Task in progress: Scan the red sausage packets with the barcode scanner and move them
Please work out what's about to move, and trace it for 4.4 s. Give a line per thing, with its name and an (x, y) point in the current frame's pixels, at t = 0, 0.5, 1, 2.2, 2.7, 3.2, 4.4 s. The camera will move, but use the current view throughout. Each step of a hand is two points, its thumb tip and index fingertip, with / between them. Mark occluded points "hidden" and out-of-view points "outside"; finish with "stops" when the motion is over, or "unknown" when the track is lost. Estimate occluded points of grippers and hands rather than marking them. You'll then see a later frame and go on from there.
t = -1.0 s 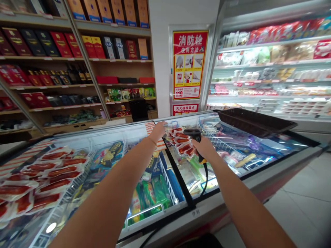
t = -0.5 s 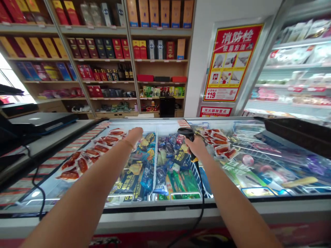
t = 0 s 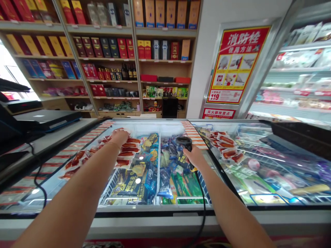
black and yellow barcode scanner: (186, 143) (185, 143) (176, 149) (186, 145) (249, 138) (250, 139) (191, 145)
red sausage packet: (132, 140) (155, 132) (165, 138) (167, 140) (206, 130) (210, 129) hidden
red sausage packet: hidden (129, 144) (129, 144) (129, 144) (129, 144) (129, 144) (136, 139)
left hand: (127, 138)/(128, 137) (148, 131)/(149, 133) (157, 138)/(159, 139) (160, 141)/(162, 140) (198, 130)/(200, 130) (205, 129)/(206, 125) (131, 134)/(131, 135)
right hand: (184, 150)/(185, 151) (183, 151)/(185, 151) (177, 158)/(178, 157) (184, 151)/(186, 153) (242, 141)/(245, 145) (243, 142)/(246, 145) (187, 150)/(189, 151)

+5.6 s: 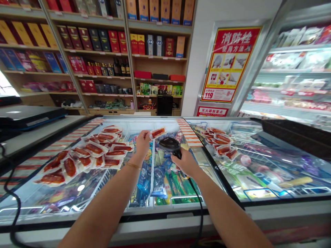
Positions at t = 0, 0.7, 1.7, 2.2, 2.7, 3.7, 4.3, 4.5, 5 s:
black and yellow barcode scanner: (172, 146) (182, 142) (245, 140) (197, 136) (185, 144) (184, 143) (182, 144) (182, 144) (177, 147)
red sausage packet: (158, 132) (165, 136) hidden hidden hidden hidden hidden hidden hidden
red sausage packet: (123, 148) (123, 148) (123, 148) (123, 148) (135, 145) (158, 140) (165, 141) (162, 135) (163, 136)
left hand: (149, 133)/(150, 134) (157, 136)/(158, 136) unknown
right hand: (172, 156)/(173, 156) (180, 149)/(182, 149) (239, 145)/(241, 149) (193, 142)/(196, 144) (181, 150)/(183, 150) (181, 151)/(184, 152) (180, 152)/(182, 153) (179, 153)/(182, 153) (176, 157)/(177, 156)

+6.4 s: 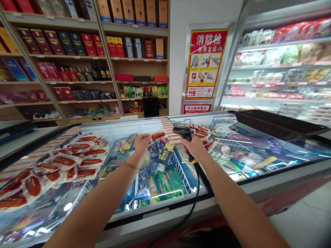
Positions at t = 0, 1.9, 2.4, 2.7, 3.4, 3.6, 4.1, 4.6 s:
black and yellow barcode scanner: (185, 134) (162, 141) (162, 141) (160, 142) (159, 143) (159, 144) (152, 148) (152, 148)
red sausage packet: (158, 136) (187, 126) stops
red sausage packet: (95, 152) (101, 151) (133, 137) (136, 142) (147, 145) (145, 141) (138, 136) (139, 136)
left hand: (152, 136)/(150, 136) (111, 143)/(103, 144) (134, 135)/(131, 136) (137, 141)/(133, 138) (141, 151)/(140, 148) (138, 145)/(139, 145) (133, 138)/(132, 139) (134, 139)/(132, 139)
right hand: (181, 140)/(183, 141) (158, 148)/(161, 148) (159, 148)/(162, 149) (157, 150)/(160, 149) (157, 150)/(160, 150) (156, 151)/(159, 151) (151, 156)/(154, 157) (151, 157)/(153, 157)

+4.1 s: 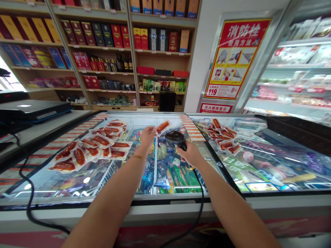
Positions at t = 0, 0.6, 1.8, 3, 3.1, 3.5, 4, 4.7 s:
black and yellow barcode scanner: (178, 140) (178, 140) (272, 135) (186, 131) (187, 135) (187, 136) (185, 136) (180, 138)
red sausage packet: hidden hidden hidden (115, 124) (116, 124) (118, 124) (121, 124) (163, 129)
right hand: (177, 148)/(180, 149) (177, 149)/(178, 149) (265, 139)/(264, 141) (182, 138)/(184, 138) (183, 142)/(185, 142) (184, 142)/(185, 143) (182, 143)/(185, 144) (179, 147)/(180, 146)

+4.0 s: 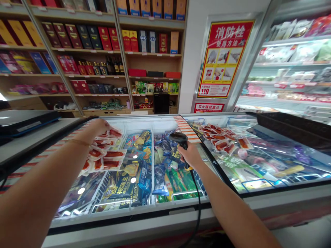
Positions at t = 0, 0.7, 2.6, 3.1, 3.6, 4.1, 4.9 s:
black and yellow barcode scanner: (180, 140) (176, 143) (238, 135) (186, 135) (178, 140) (179, 141) (175, 146)
red sausage packet: (114, 132) (158, 134) hidden hidden hidden hidden hidden
red sausage packet: (114, 154) (114, 154) (114, 154) (131, 150) (145, 146) (158, 143) (155, 138)
left hand: (114, 122)/(107, 127) (152, 134)/(150, 136) unknown
right hand: (178, 147)/(181, 148) (175, 152)/(176, 151) (232, 140)/(234, 143) (183, 142)/(186, 143) (175, 148)/(177, 147) (177, 148)/(180, 148) (174, 155)/(176, 156)

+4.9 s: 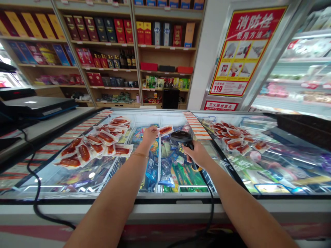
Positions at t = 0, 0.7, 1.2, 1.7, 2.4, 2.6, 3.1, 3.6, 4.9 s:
black and yellow barcode scanner: (185, 139) (190, 136) (250, 133) (241, 129) (188, 133) (189, 134) (190, 135) stops
red sausage packet: (165, 130) (170, 127) (228, 117) hidden hidden hidden hidden hidden hidden
red sausage packet: (122, 150) (122, 150) (122, 150) (122, 150) (123, 149) (136, 144) (158, 139) (158, 142) (168, 150)
left hand: (159, 131)/(160, 130) (161, 130)/(161, 130) (206, 119)/(204, 119) (196, 120)/(194, 117) (122, 152)/(131, 148) (136, 147)/(142, 142) (157, 135)/(151, 129) (152, 145)/(147, 145) (159, 145)/(158, 144)
right hand: (184, 148)/(185, 149) (188, 144)/(188, 145) (242, 137)/(244, 140) (233, 133)/(235, 136) (184, 140)/(187, 141) (186, 140)/(188, 142) (186, 140)/(188, 141) (185, 142)/(187, 143) (185, 143)/(186, 143)

